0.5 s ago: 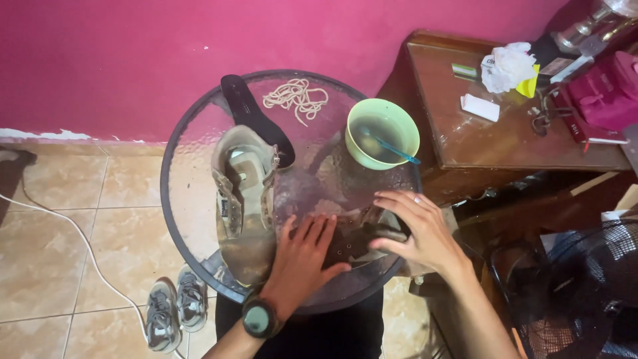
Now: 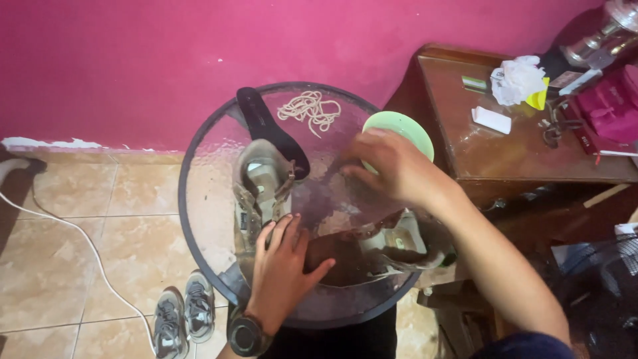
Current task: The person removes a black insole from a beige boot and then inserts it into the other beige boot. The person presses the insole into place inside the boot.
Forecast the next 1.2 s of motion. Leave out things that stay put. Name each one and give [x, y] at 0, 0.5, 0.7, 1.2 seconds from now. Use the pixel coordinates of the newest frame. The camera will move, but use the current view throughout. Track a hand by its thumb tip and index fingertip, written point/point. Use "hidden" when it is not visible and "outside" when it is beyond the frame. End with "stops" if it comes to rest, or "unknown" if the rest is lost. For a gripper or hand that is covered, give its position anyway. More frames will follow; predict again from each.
right hand: [342, 174]/[342, 167] [315, 142]/[316, 142] [314, 147]/[319, 141] [322, 148]/[322, 147]

